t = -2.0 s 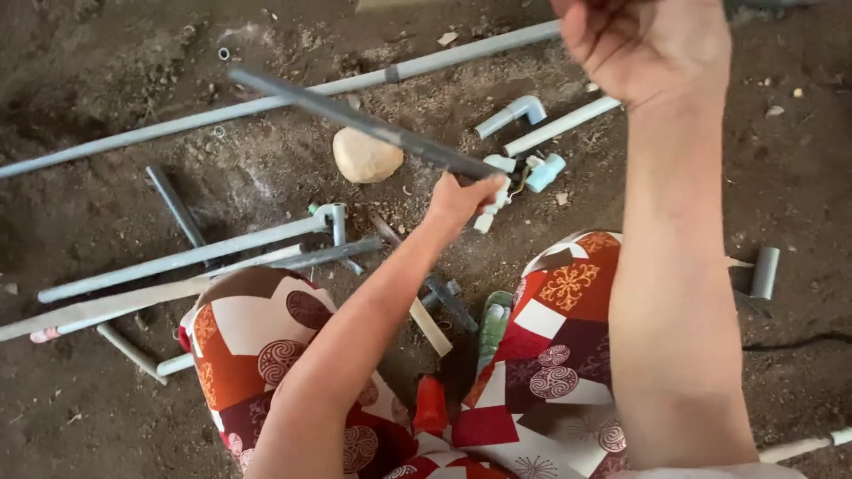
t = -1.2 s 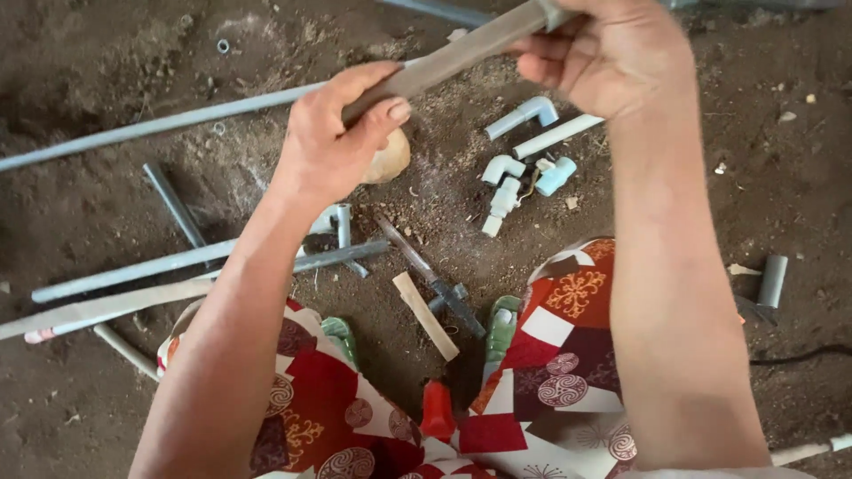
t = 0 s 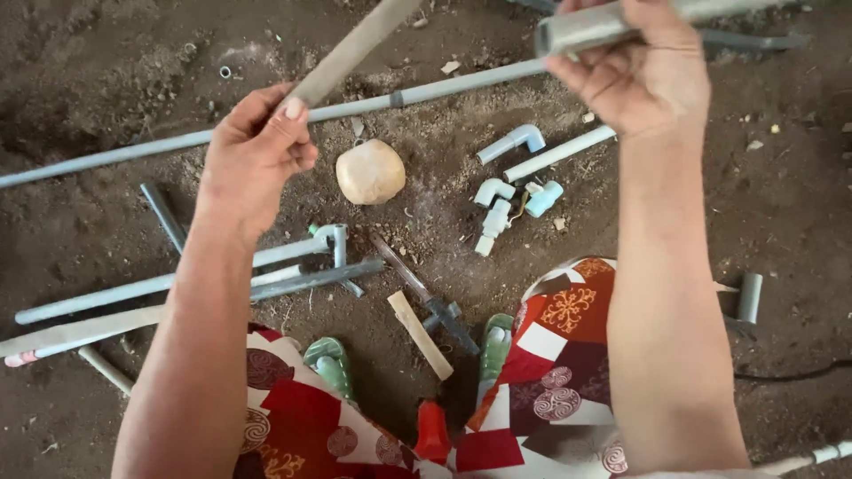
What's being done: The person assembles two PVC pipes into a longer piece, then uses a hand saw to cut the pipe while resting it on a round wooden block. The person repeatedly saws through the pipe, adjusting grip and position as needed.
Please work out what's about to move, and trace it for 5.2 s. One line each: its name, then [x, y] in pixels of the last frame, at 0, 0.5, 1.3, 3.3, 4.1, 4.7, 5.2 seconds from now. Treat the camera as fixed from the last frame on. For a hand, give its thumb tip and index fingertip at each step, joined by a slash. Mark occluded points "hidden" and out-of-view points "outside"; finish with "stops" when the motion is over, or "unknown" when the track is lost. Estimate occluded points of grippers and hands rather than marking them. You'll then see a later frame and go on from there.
wide light gray PVC pipe: [666, 13] outside [634, 16] hidden [781, 67] [629, 167] [630, 155]
short brownish pipe: [349, 51] [393, 76] [406, 100] hidden [563, 59] [479, 197] [479, 180]
left hand: [297, 109]/[304, 88] [307, 140]/[314, 109] [322, 145]/[326, 113] [406, 251]/[402, 232] [501, 190]/[502, 184] [437, 223]/[434, 168] [439, 219]/[440, 166]
right hand: outside outside [600, 11]/[583, 7] unknown

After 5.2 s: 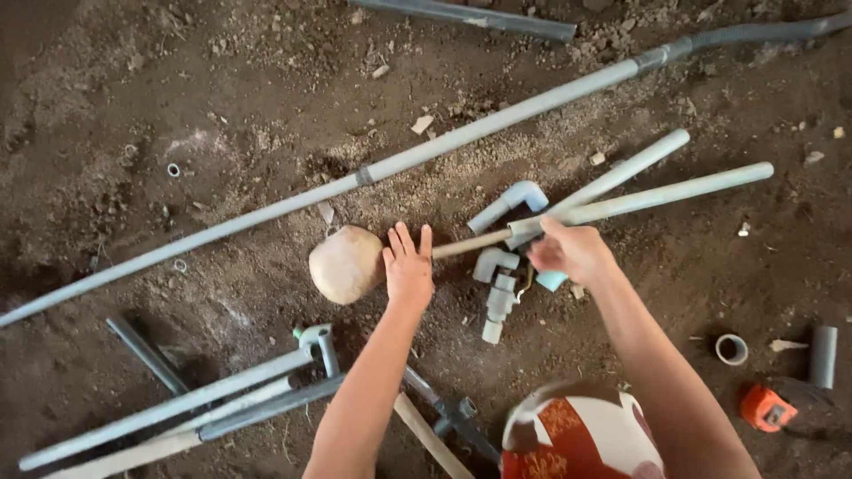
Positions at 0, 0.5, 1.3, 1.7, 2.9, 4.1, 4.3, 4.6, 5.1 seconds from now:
dark gray PVC pipe: [463, 15] [463, 15] [447, 66] [386, 242] [290, 411] [232, 398] [224, 389] [183, 376] [170, 368]
wide light gray PVC pipe: [642, 200] [645, 224] [645, 224] [645, 224] outside outside outside outside outside
short brownish pipe: [466, 245] [467, 259] [471, 260] [487, 255] [398, 330] [329, 402] [350, 375] [465, 280] [484, 266]
left hand: [427, 285]/[422, 228] [420, 268]/[423, 227] [425, 271]/[429, 226] [409, 222]/[409, 225] [336, 453]/[299, 363] outside/[231, 400] [230, 466]/[219, 389] [195, 419]/[190, 398] [188, 410]/[184, 381]
right hand: [542, 222]/[545, 236] [545, 60]/[561, 31] [509, 145]/[523, 126] [478, 310]/[492, 296] [717, 130]/[695, 137] [501, 346]/[523, 316] [573, 312]/[584, 283] [777, 299]/[770, 263] [802, 284]/[798, 236]

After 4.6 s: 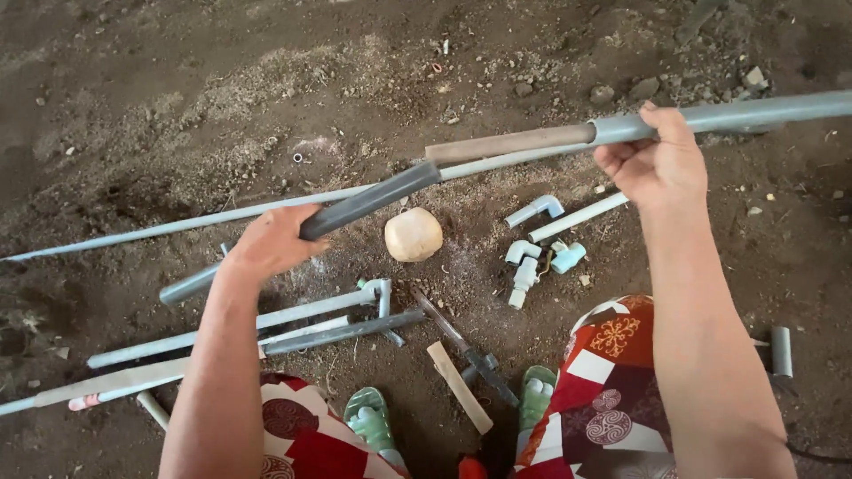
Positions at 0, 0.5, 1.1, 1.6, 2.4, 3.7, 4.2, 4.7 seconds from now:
dark gray PVC pipe: [314, 228] [304, 227] [304, 231] [304, 226] [369, 235] [277, 262] [252, 266] [255, 272]
wide light gray PVC pipe: [739, 114] [735, 117] [736, 106] [727, 107] [682, 99] [434, 179] [519, 190] [546, 230]
left hand: [321, 248]/[320, 235] [314, 247]/[314, 231] [314, 249]/[315, 234] [318, 247]/[316, 229] [393, 247]/[397, 211] [399, 210]/[382, 195] [415, 236]/[406, 207] [426, 257]/[417, 231]
right hand: [647, 110]/[647, 108] [657, 107]/[658, 102] [650, 111]/[650, 110] [648, 110]/[651, 107] [546, 141]/[554, 147] unknown

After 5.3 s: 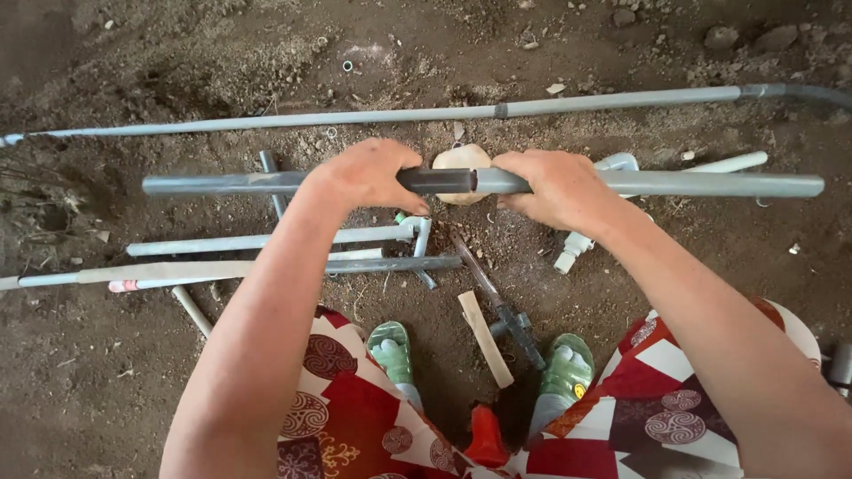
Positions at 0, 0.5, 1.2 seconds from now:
dark gray PVC pipe: [309, 182] [285, 165] [295, 153]
wide light gray PVC pipe: [650, 184] [675, 193] [689, 221]
left hand: [423, 212]/[412, 186] [423, 192]/[413, 177] [420, 179]/[427, 167]
right hand: [509, 202]/[493, 166] [511, 197]/[500, 167] [526, 210]/[522, 192]

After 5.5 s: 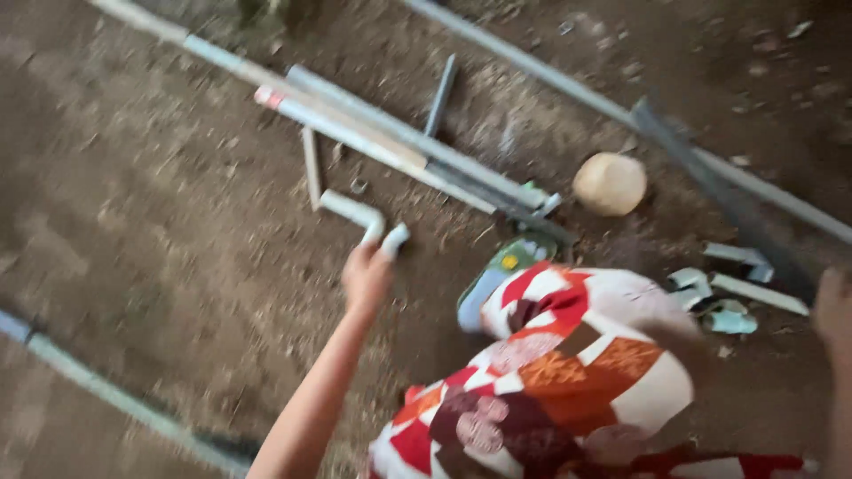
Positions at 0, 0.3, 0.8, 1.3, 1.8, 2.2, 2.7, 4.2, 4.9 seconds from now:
dark gray PVC pipe: [726, 197] [741, 218] [745, 231] stops
long pale blue-gray PVC pipe: [415, 137] [415, 137] [438, 140] [457, 143] [500, 151] [507, 146] [506, 138] [510, 144] [509, 144]
thin hand saw: hidden [597, 273] [597, 273] [597, 273] [630, 298] [769, 145] [698, 172] [692, 172] [697, 152]
left hand: [393, 244]/[384, 237] [386, 277]/[383, 273] [502, 226]/[510, 205] [521, 229]/[529, 206] [589, 218]/[595, 197] [598, 209]/[596, 195] [606, 208]/[599, 194] [600, 208]/[594, 197] [599, 209]/[593, 199]
right hand: [834, 269]/[825, 277] [832, 298]/[828, 330] [788, 316]/[783, 320] [560, 313]/[588, 302] [590, 354]/[595, 353] [662, 251]/[650, 253] [637, 268]/[636, 258] [628, 253]/[622, 249] [630, 232]/[625, 228]

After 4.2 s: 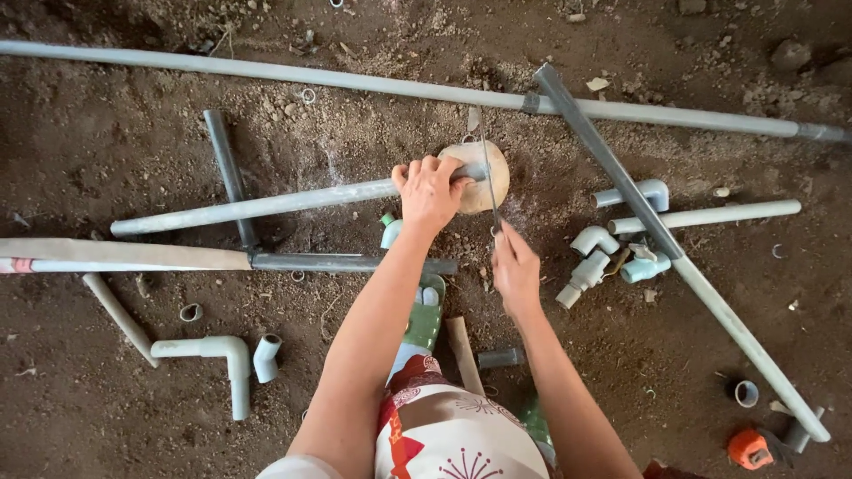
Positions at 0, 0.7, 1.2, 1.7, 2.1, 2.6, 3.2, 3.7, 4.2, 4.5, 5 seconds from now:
thin hand saw: [498, 224] [493, 200] [501, 247] [501, 234] [503, 207] [505, 242] [507, 248] [501, 237] [508, 210] [507, 250] [491, 205]
right hand: [503, 236]/[500, 225] [498, 214]/[494, 203] [506, 267]/[506, 255] [499, 257]/[501, 240] [493, 220]/[494, 208] [501, 265]/[505, 250] [503, 270]/[506, 254] [497, 260]/[498, 243] [491, 213]/[499, 202] [505, 269]/[508, 252] [495, 214]/[494, 205]

